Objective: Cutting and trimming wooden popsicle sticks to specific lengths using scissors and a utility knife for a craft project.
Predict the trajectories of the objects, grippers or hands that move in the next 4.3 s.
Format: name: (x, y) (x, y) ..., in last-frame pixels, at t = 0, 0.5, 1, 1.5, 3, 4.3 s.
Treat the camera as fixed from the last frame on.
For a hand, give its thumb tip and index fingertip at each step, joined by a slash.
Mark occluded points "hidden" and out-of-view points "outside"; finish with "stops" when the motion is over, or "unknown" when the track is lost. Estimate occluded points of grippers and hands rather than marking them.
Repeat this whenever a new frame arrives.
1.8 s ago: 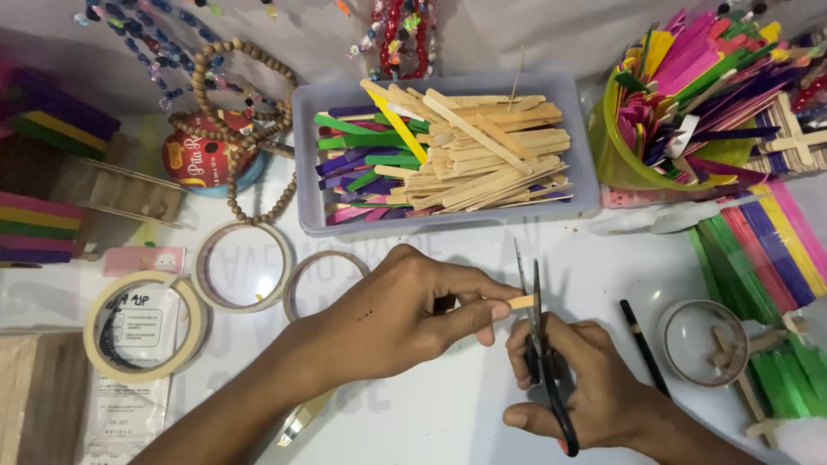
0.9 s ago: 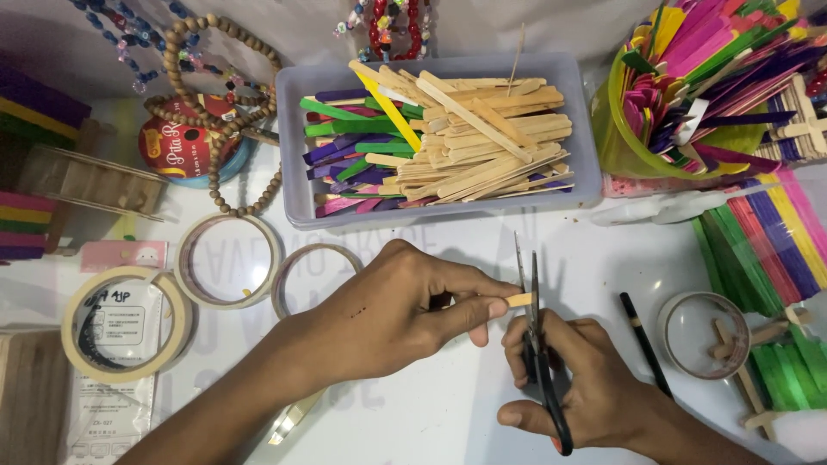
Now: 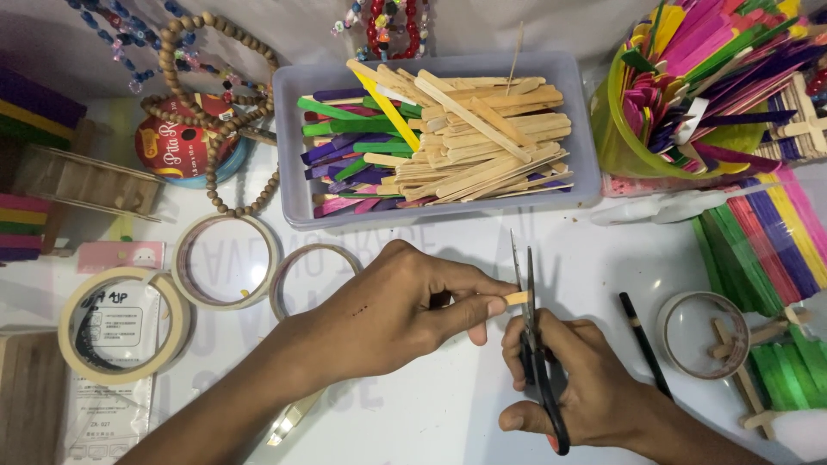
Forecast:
black scissors with red-lined handles: (532, 344) (531, 344) (538, 351) (537, 353) (558, 298) (558, 298)
trimmed wooden popsicle stick: (504, 301) (504, 306) (512, 316) (512, 320) (372, 264) (461, 250)
yellow utility knife: (292, 415) (292, 415) (292, 415) (292, 415) (292, 415) (554, 291)
left hand: (502, 303)/(521, 313) (502, 307)/(523, 313) (505, 317)/(532, 319) (506, 325)/(537, 318) (351, 286)/(381, 298) (457, 270)/(475, 273)
right hand: (503, 426)/(516, 362) (496, 430)/(518, 365) (506, 447)/(518, 363) (501, 445)/(520, 371) (460, 399)/(405, 358) (545, 318)/(537, 276)

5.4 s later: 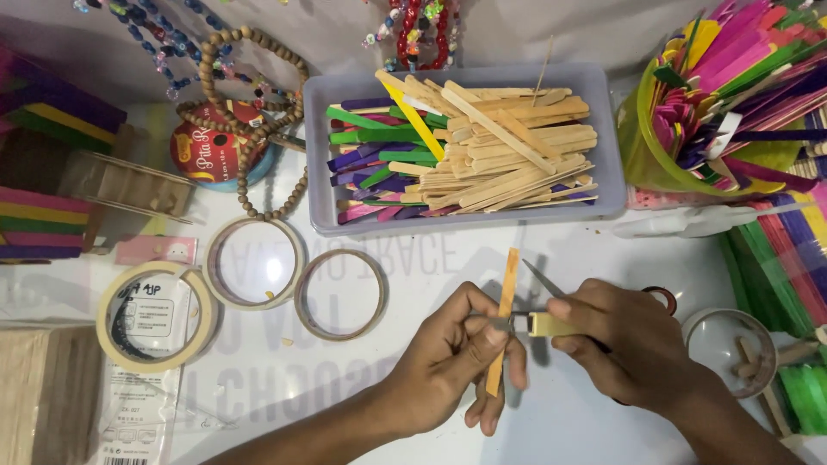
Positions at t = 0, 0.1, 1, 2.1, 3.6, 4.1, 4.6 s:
trimmed wooden popsicle stick: (503, 322) (500, 319) (509, 331) (510, 333) (512, 350) (525, 345) (502, 318)
yellow utility knife: (553, 324) (552, 323) (572, 345) (585, 326) (644, 287) (650, 320) (615, 320)
left hand: (499, 327)/(495, 335) (495, 323)/(495, 332) (489, 338)/(487, 359) (493, 336)/(497, 369) (498, 346)/(502, 376) (519, 357)/(511, 365) (504, 339)/(511, 313)
right hand: (566, 339)/(557, 308) (566, 333)/(551, 318) (578, 341)/(555, 345) (609, 313)/(571, 327) (645, 297)/(644, 281) (626, 341)/(604, 283) (559, 334)/(574, 358)

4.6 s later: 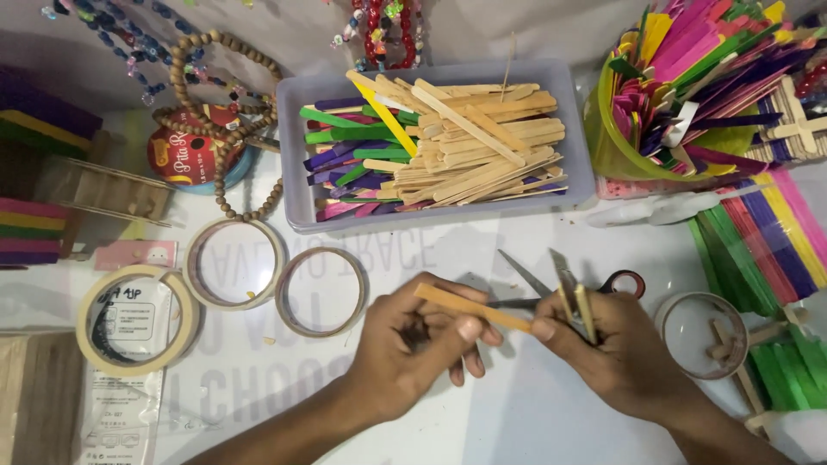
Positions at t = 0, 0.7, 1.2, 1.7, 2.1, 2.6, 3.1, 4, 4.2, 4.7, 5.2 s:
trimmed wooden popsicle stick: (476, 309) (497, 279) (492, 272) (506, 289) (522, 314) (523, 317) (556, 333) (473, 314) (477, 310) (518, 341) (497, 330)
yellow utility knife: (578, 304) (559, 318) (540, 340) (555, 320) (586, 304) (577, 313) (631, 297) (604, 283) (609, 276) (622, 283) (563, 313)
left hand: (474, 327)/(481, 302) (481, 322)/(492, 333) (484, 331)/(492, 329) (492, 350)/(488, 350) (502, 373)/(508, 372) (501, 374)/(502, 372) (509, 383)/(508, 373) (484, 325)/(490, 302) (478, 323)/(487, 297) (459, 284)/(496, 263) (490, 331)/(498, 343)
right hand: (534, 323)/(549, 346) (563, 334)/(544, 294) (543, 351)/(537, 326) (563, 333)/(557, 306) (590, 308)/(592, 293) (586, 326)/(581, 300) (581, 307)/(584, 253) (543, 311)/(536, 299) (548, 307)/(541, 294) (575, 295)/(571, 275) (554, 328)/(556, 295)

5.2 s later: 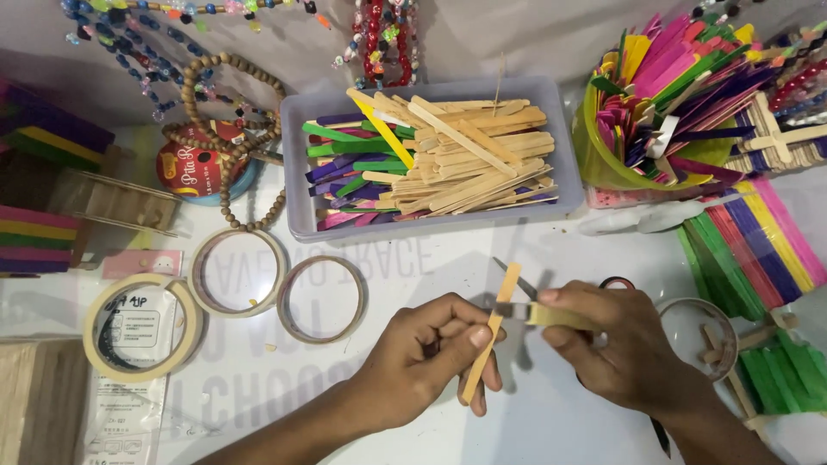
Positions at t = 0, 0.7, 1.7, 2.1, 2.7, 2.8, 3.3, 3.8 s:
trimmed wooden popsicle stick: (491, 332) (496, 353) (482, 337) (498, 341) (396, 333) (383, 319) (409, 325) (448, 424)
yellow utility knife: (556, 316) (588, 282) (538, 330) (592, 310) (541, 303) (539, 305) (528, 283) (444, 345)
left hand: (484, 333)/(493, 345) (485, 351)/(499, 368) (475, 341)/(483, 349) (493, 347)/(500, 339) (376, 340)/(384, 325) (362, 330)/(384, 304) (390, 338)/(394, 321) (434, 434)/(425, 425)
right hand: (548, 331)/(549, 298) (594, 294)/(590, 281) (543, 331)/(543, 316) (550, 307)/(544, 321) (561, 306)/(529, 297) (555, 308)/(528, 297) (543, 308)/(524, 254) (488, 374)/(455, 330)

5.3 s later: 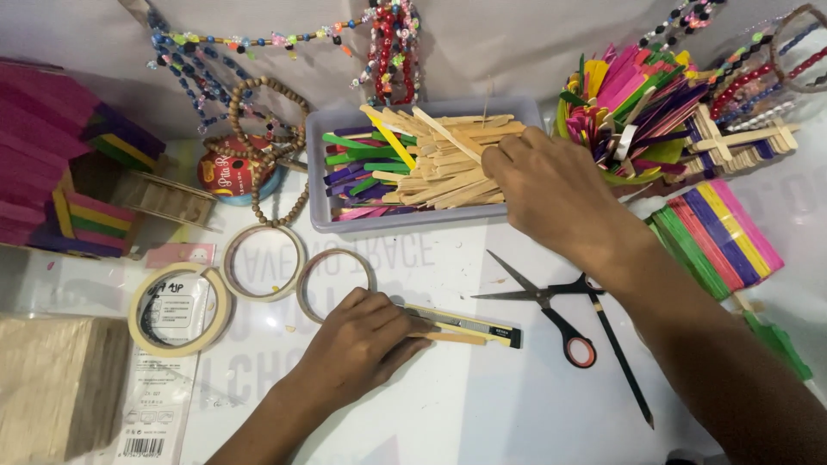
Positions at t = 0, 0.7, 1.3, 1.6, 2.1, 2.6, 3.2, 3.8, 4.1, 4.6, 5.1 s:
trimmed wooden popsicle stick: (434, 335) (424, 318) (423, 210) (428, 224) (449, 233) (476, 260) (477, 267) (465, 262) (468, 275) (465, 276) (465, 282)
round-ended wooden popsicle stick: hidden (472, 175) (482, 173) (447, 147) (470, 239) (481, 259) (480, 266) (464, 259) (467, 272) (464, 272) (464, 279)
left hand: (429, 339)/(416, 331) (416, 326)/(411, 320) (426, 223)/(422, 226) (431, 233)/(420, 224) (458, 241)/(459, 236) (481, 273)/(482, 256) (489, 288)/(483, 253) (481, 264)/(456, 256) (461, 257)/(478, 240) (454, 247)/(473, 250) (457, 254)/(473, 241)
right hand: (527, 177)/(504, 175) (510, 183)/(503, 173) (497, 219)/(492, 178) (493, 168)/(491, 167) (492, 270)/(484, 255) (501, 287)/(499, 278) (499, 298)/(500, 296) (495, 304)/(493, 290) (492, 321)/(487, 307) (490, 331)/(480, 311) (486, 334)/(474, 326)

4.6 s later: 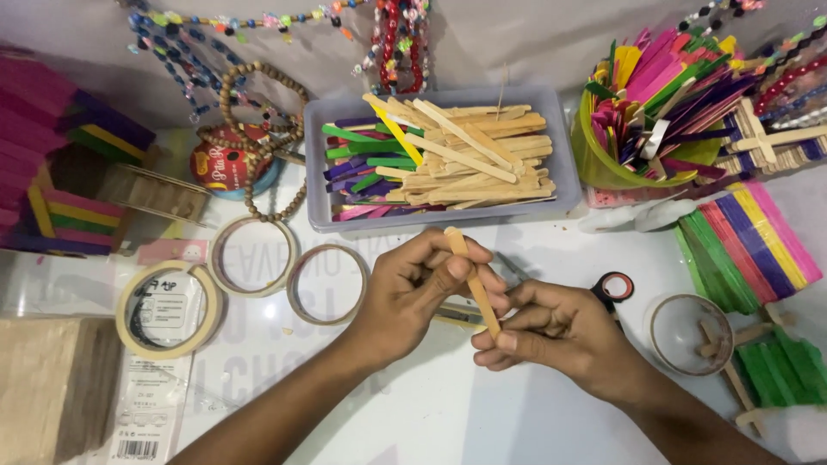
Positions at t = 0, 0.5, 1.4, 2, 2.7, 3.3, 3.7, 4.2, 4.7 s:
black scissors with red-lined handles: (602, 291) (602, 291) (602, 291) (602, 291) (602, 291) (602, 291) (602, 291) (602, 291) (566, 306)
trimmed wooden popsicle stick: (476, 285) (475, 291) (477, 286) (480, 289) (474, 274) (472, 269) (472, 271) (466, 272) (477, 291)
round-ended wooden popsicle stick: (474, 282) (473, 288) (477, 282) (479, 285) (474, 272) (472, 267) (471, 267) (465, 267) (478, 286)
left hand: (465, 258)/(485, 260) (468, 264)/(485, 249) (472, 269)/(497, 250) (474, 260)/(494, 233) (469, 252)/(485, 233) (467, 252)/(485, 225) (468, 254)/(483, 229) (462, 251)/(484, 228) (486, 268)/(510, 239)
right hand: (500, 344)/(490, 320) (495, 346)/(483, 335) (490, 336)/(476, 321) (496, 331)/(485, 332) (485, 339)/(488, 307) (486, 322)/(498, 300) (480, 327)/(491, 307) (639, 315)/(628, 285) (594, 333)/(568, 308)

